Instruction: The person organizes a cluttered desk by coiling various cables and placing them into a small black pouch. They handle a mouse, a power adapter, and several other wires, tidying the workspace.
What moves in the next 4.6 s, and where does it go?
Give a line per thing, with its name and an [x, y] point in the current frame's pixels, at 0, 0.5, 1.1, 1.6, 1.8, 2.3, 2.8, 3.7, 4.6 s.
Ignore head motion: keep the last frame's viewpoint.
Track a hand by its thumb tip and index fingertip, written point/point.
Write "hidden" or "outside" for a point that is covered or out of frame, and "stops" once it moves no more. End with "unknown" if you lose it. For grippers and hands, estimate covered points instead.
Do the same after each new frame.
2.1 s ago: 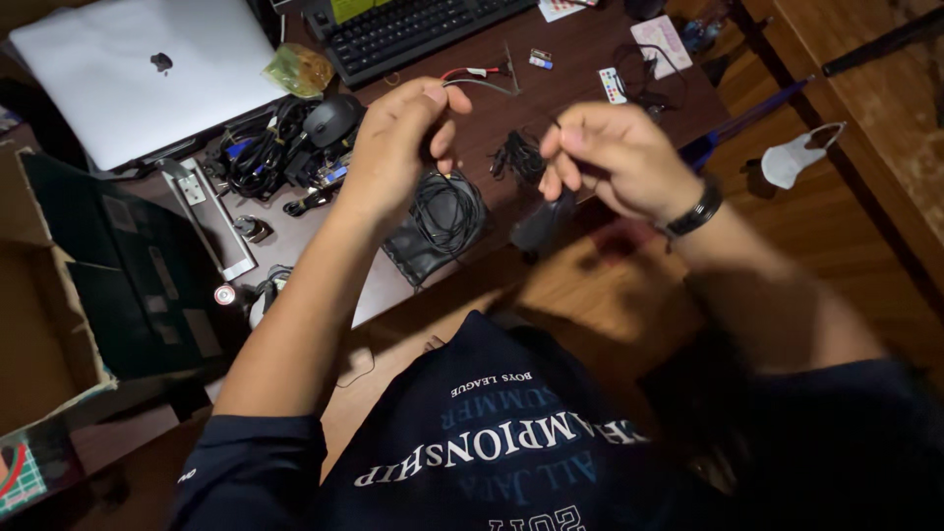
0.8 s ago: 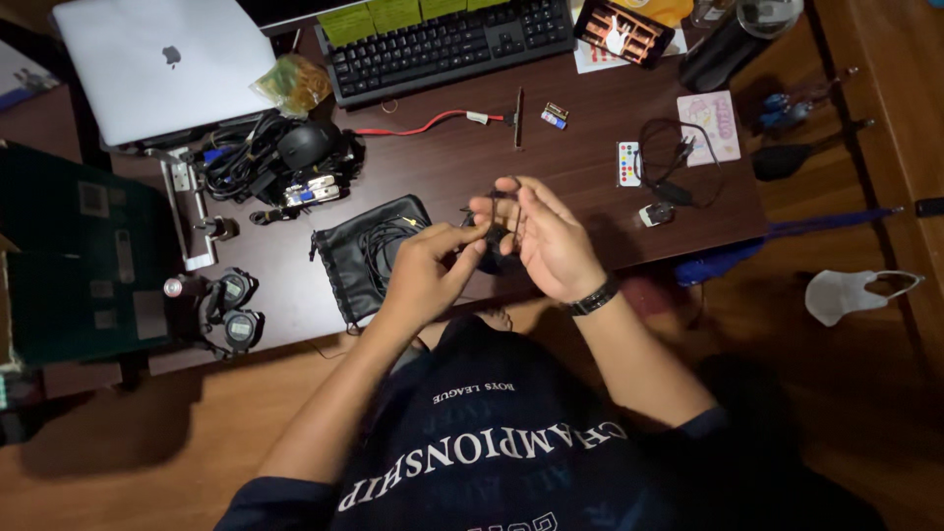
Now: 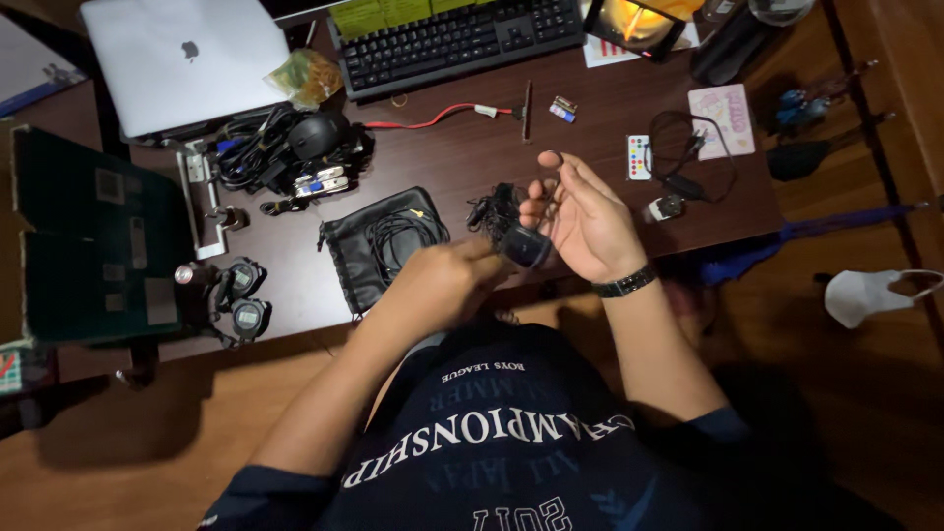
black wired mouse with its cable: [525, 246] [527, 241] [529, 234] [534, 304] [536, 316] [524, 260] [499, 288] [489, 301] [480, 308]
left hand: [494, 285]/[502, 272] [464, 257]/[455, 253] [464, 264]/[470, 254] [466, 266]/[474, 255] [471, 268]/[479, 257] [454, 281]/[457, 271] [473, 241]/[463, 228] [462, 234]/[451, 223] [462, 215]/[452, 221]
right hand: [573, 166]/[546, 160] [581, 157]/[560, 169] [596, 163]/[564, 163] [575, 310]/[529, 288] [564, 254]/[507, 247] [536, 160]/[510, 161] [480, 212]/[459, 218] [471, 217]/[455, 245] [475, 225]/[470, 248]

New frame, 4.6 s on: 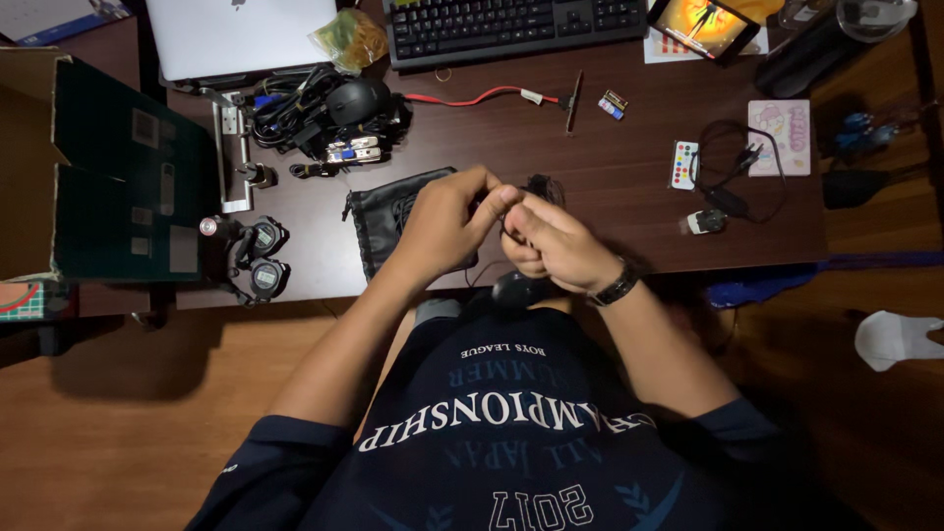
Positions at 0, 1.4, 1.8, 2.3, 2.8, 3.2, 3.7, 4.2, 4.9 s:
black wired mouse with its cable: [516, 291] [530, 216] [537, 187] [522, 274] [517, 259] [522, 256] [525, 247] [521, 251] [505, 234]
left hand: [513, 192]/[499, 198] [530, 248]/[528, 250] [549, 252]/[545, 228] [518, 226]/[506, 194] [502, 198]/[503, 184] [501, 214]/[489, 202] [498, 188]/[503, 197] [500, 199]/[498, 190] [499, 199]/[496, 175]
right hand: [523, 204]/[513, 228] [620, 143]/[596, 151] [566, 167]/[547, 178] [524, 211]/[503, 199] [540, 202]/[515, 218] [524, 207]/[509, 218] [525, 191]/[523, 221] [525, 197]/[505, 183] [525, 183]/[484, 161]

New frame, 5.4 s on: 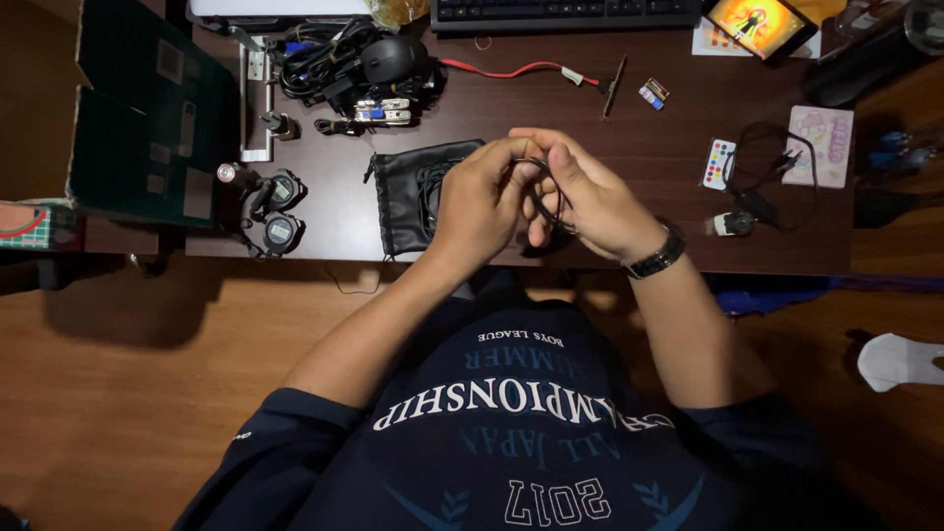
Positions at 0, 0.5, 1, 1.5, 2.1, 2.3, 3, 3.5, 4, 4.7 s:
black wired mouse with its cable: [543, 229] [537, 224] [555, 258] [557, 263] [563, 207] [573, 202] [567, 179] [589, 197] [584, 242] [570, 222]
left hand: [532, 166]/[534, 152] [534, 173]/[541, 150] [535, 180]/[537, 143] [541, 189]/[533, 172] [545, 200]/[556, 171] [550, 219]/[574, 186] [578, 232]/[603, 196] [569, 215]/[589, 196] [582, 214]/[585, 197] [564, 196]/[572, 183]
right hand: [562, 147]/[516, 138] [549, 159]/[520, 142] [539, 175]/[515, 161] [537, 211]/[524, 205] [645, 125]/[585, 140] [681, 111]/[627, 125] [695, 117]/[639, 134] [672, 122]/[623, 142] [663, 125]/[619, 141] [609, 129]/[603, 121]

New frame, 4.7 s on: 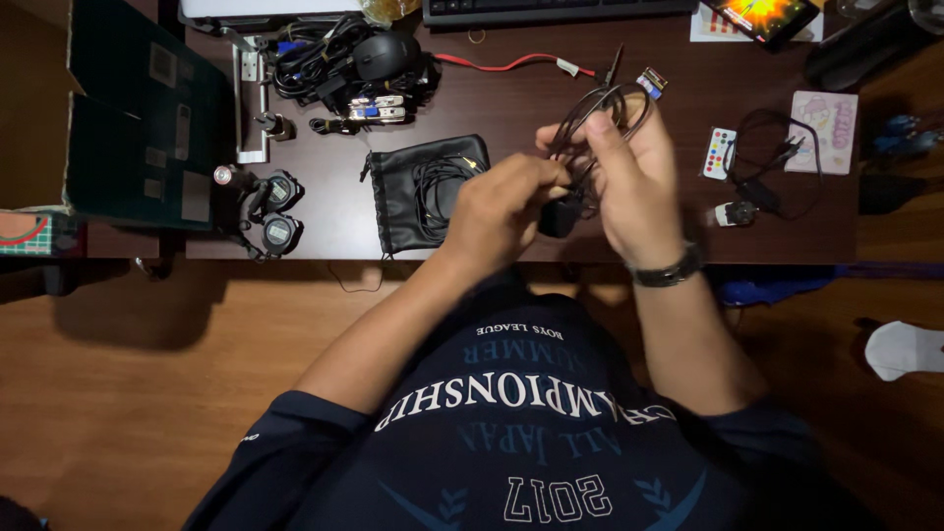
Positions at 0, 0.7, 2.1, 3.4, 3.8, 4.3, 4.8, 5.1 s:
black wired mouse with its cable: [561, 215] [572, 223] [575, 205] [567, 258] [574, 251] [581, 231] [596, 186] [587, 189]
left hand: [554, 190]/[560, 176] [560, 199]/[557, 189] [572, 197]/[564, 176] [570, 215]/[573, 194] [577, 208]/[577, 187] [585, 204]/[574, 180] [536, 235]/[540, 221] [562, 238]/[582, 223]
right hand: [597, 120]/[592, 113] [660, 108]/[616, 134] [656, 118]/[618, 126] [643, 157]/[597, 168] [664, 127]/[625, 149] [677, 108]/[636, 128] [712, 86]/[677, 105] [655, 111]/[628, 127]

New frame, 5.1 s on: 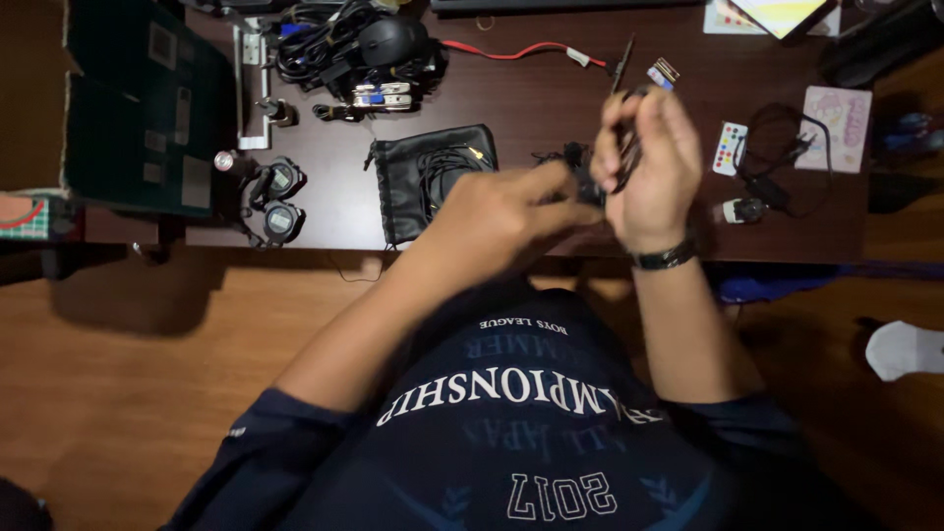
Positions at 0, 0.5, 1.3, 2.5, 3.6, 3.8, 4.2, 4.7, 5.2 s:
black wired mouse with its cable: [593, 180] [570, 211] [545, 219] [580, 191] [607, 143] [590, 194] [530, 239] [540, 234] [542, 223]
left hand: [567, 231]/[587, 215] [561, 174]/[571, 166] [566, 173]/[554, 153] [558, 210]/[557, 197] [574, 247]/[563, 233] [592, 190]/[587, 178] [562, 163]/[549, 154] [542, 167]/[525, 150] [496, 134]/[494, 128]
right hand: [663, 100]/[635, 117] [592, 135]/[568, 140] [592, 139]/[572, 161] [654, 98]/[622, 116] [694, 82]/[657, 101] [657, 111]/[596, 123] [649, 154]/[544, 153] [561, 163]/[536, 178] [609, 130]/[584, 146]

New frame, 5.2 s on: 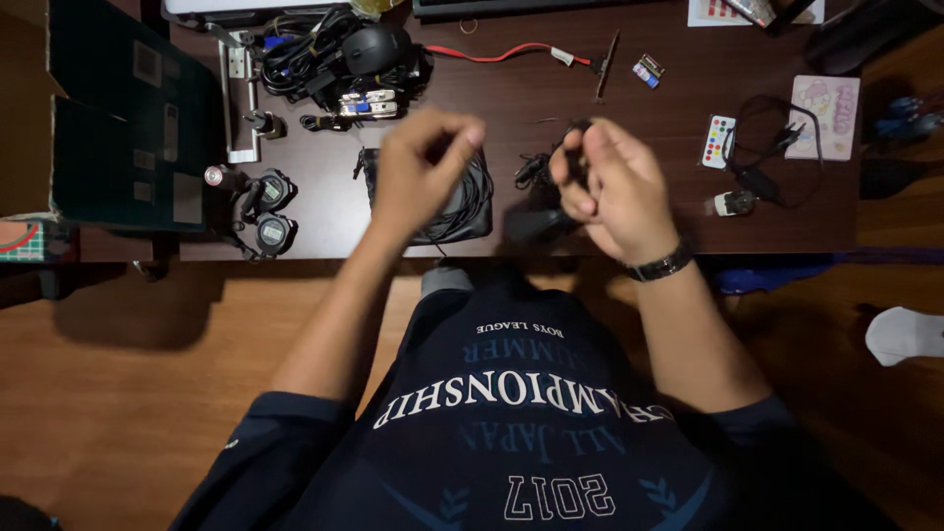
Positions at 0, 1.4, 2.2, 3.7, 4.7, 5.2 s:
black wired mouse with its cable: [534, 224] [550, 185] [531, 211] [555, 201] [544, 208] [534, 213]
left hand: [485, 137]/[483, 130] [548, 248]/[562, 221] [520, 175]/[524, 154] [545, 200]/[553, 173] [533, 186]/[536, 166] [512, 152]/[514, 134]
right hand: [598, 129]/[573, 146] [630, 102]/[599, 115] [529, 175]/[513, 160] [600, 121]/[576, 133] [578, 138]/[548, 149] [548, 148]/[540, 151]

